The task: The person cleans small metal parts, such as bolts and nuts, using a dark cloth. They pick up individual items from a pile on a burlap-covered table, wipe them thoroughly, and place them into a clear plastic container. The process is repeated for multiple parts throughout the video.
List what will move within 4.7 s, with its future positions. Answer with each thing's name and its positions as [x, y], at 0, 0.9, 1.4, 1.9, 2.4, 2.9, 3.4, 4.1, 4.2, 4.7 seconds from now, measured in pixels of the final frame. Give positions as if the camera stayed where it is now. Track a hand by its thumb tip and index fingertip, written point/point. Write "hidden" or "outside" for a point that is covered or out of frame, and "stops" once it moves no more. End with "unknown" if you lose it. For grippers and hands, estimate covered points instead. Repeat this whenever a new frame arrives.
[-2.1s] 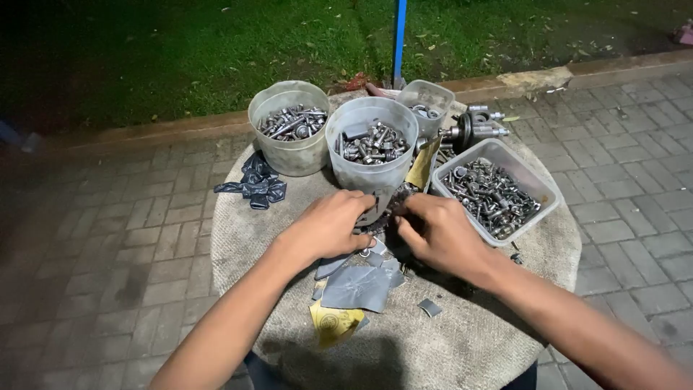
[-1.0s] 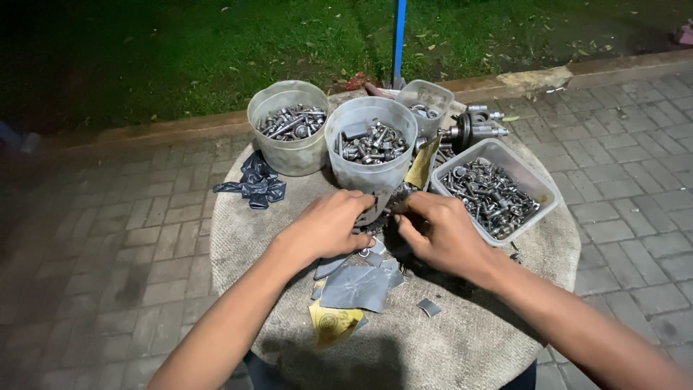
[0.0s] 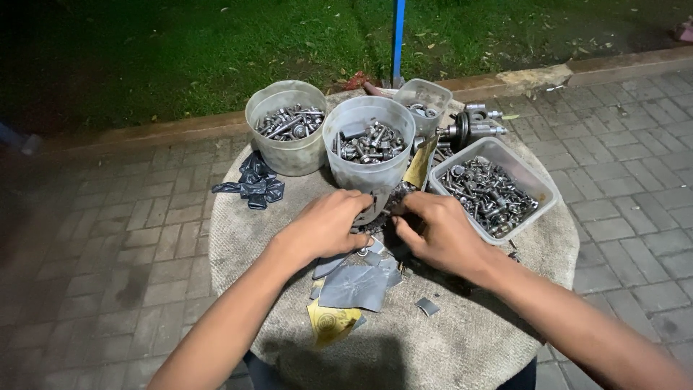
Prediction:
small steel bolt: [394, 217] [392, 219] [399, 211] [394, 215] [388, 224] [389, 213] [391, 211] [388, 204] [386, 210] [391, 201]
right hand: [397, 224]/[401, 221] [394, 230]/[402, 229] [402, 222]/[407, 220] [398, 227]/[402, 225] [392, 234]/[394, 233] [395, 222]/[395, 217] [398, 220]/[392, 215] [402, 226]/[389, 212] [400, 236]/[386, 218] [408, 222]/[392, 205]

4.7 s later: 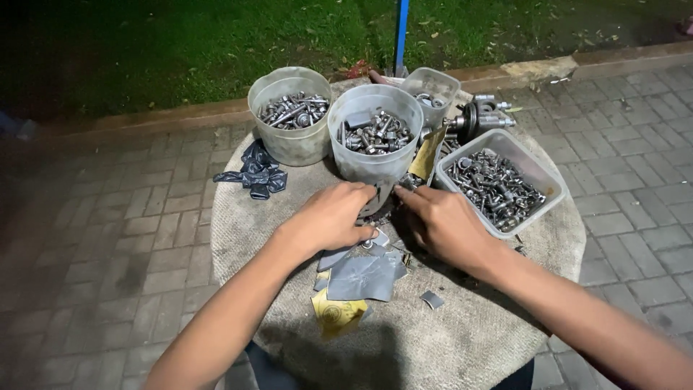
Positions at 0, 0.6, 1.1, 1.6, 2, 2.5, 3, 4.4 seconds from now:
small steel bolt: [396, 193] [395, 195] [392, 207] [390, 214] [399, 203] [393, 219] stops
right hand: [414, 215]/[398, 197] [409, 219]/[392, 198] [401, 224]/[395, 212] [393, 229]/[400, 229] [406, 214]/[415, 216] [400, 226]/[408, 229] [392, 231]/[400, 232] [396, 230]/[403, 232]

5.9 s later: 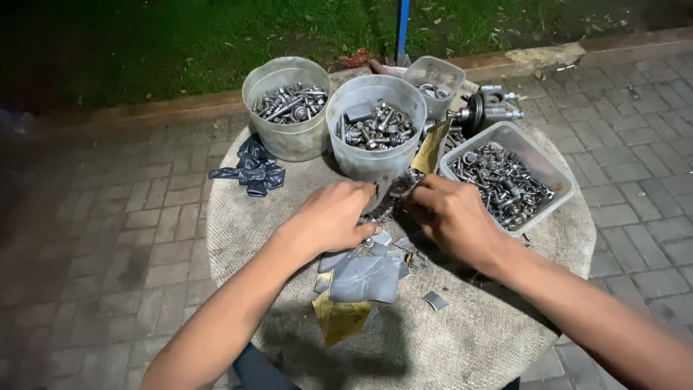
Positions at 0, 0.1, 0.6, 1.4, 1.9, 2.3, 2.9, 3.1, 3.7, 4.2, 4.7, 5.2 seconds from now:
small steel bolt: [405, 199] [406, 201] [392, 208] [397, 202] [397, 200] [402, 198] [402, 199] [398, 194] [409, 201] [400, 203] [402, 201] [400, 207]
dark grey-brown cloth: [376, 196] [376, 196] [376, 196] [376, 196] [376, 196] [376, 196] [364, 193] [370, 189] [385, 224] [380, 223] stops
dark wire brush: [392, 198] [391, 199] [389, 198] [388, 199] [387, 200] [389, 202] [383, 211] stops
left hand: [371, 232]/[367, 203] [371, 231]/[368, 201] [369, 233]/[367, 206] [371, 228]/[367, 201] [373, 231]/[367, 203] [372, 231]/[369, 200] [366, 211]/[368, 195] [377, 183]/[373, 182] [382, 209]/[398, 198] [380, 210]/[390, 206] [384, 213]/[394, 205] [383, 207]/[394, 205]
right hand: [416, 220]/[417, 220] [416, 221]/[420, 221] [401, 220]/[400, 220] [407, 211]/[404, 213] [404, 207]/[400, 202] [417, 216]/[416, 216] [412, 212]/[418, 205] [407, 211]/[401, 199] [408, 203]/[405, 214] [409, 216]/[405, 215] [410, 204]/[414, 231] [407, 211]/[407, 232]

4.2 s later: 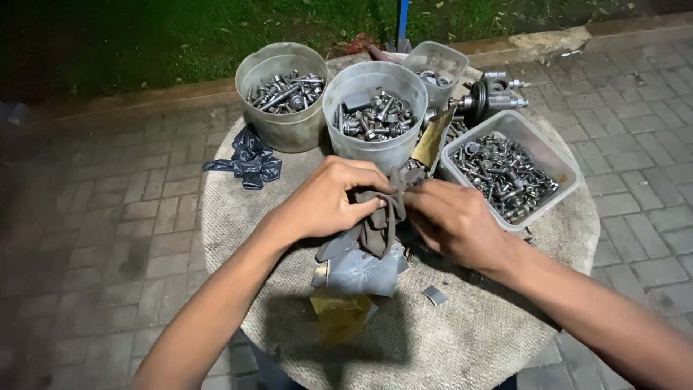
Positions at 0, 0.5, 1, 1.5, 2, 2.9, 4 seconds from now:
small steel bolt: [401, 196] [403, 195] [401, 201] [398, 200] [398, 203] [420, 190] [407, 203]
dark grey-brown cloth: [380, 218] [379, 219] [377, 218] [376, 217] [376, 216] [363, 190] [366, 208]
left hand: [380, 204]/[390, 200] [384, 208]/[394, 200] [383, 201]/[394, 199] [382, 202]/[393, 197] [384, 204]/[395, 198] [358, 176]/[372, 159] [401, 202]/[407, 200]
right hand: [409, 210]/[405, 209] [410, 198]/[415, 225] [407, 205]/[407, 226] [400, 207]/[401, 215] [401, 208]/[402, 213] [418, 196]/[417, 187] [413, 208]/[408, 214]

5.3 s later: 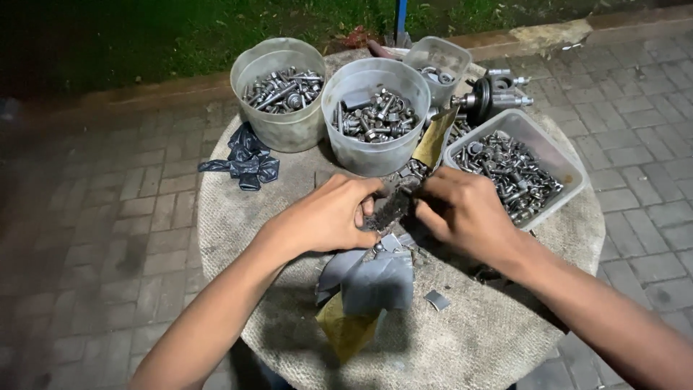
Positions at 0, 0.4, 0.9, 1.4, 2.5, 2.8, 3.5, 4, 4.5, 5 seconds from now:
small steel bolt: [413, 198] [400, 215] [399, 204] [403, 196] [393, 212] [408, 219] [403, 196] [405, 198] [384, 202] [401, 210]
left hand: [376, 242]/[377, 213] [374, 241]/[379, 201] [378, 250]/[386, 212] [374, 249]/[385, 197] [372, 250]/[387, 199] [376, 250]/[387, 203] [370, 246]/[385, 200] stops
right hand: [414, 206]/[429, 210] [398, 229]/[412, 235] [397, 215]/[407, 216] [405, 207]/[410, 204] [401, 225]/[406, 227] [422, 218]/[417, 219] [410, 200]/[407, 196] [430, 218]/[414, 205] [401, 213]/[396, 211] [410, 216]/[405, 211]

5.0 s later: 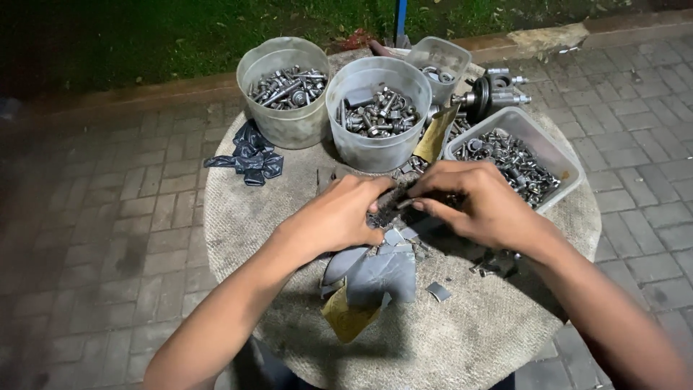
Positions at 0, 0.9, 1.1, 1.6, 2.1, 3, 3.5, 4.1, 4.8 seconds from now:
small steel bolt: [406, 203] [405, 200] [407, 203] [411, 193] [402, 214] [409, 204] [403, 214] [412, 202] [399, 219]
right hand: [414, 208]/[410, 203] [418, 208]/[415, 206] [417, 211]/[419, 213] [415, 209]/[423, 208] [411, 228]/[409, 232] [409, 220]/[415, 216] [405, 231]/[408, 227] [412, 222]/[421, 212] [403, 238]/[406, 234]

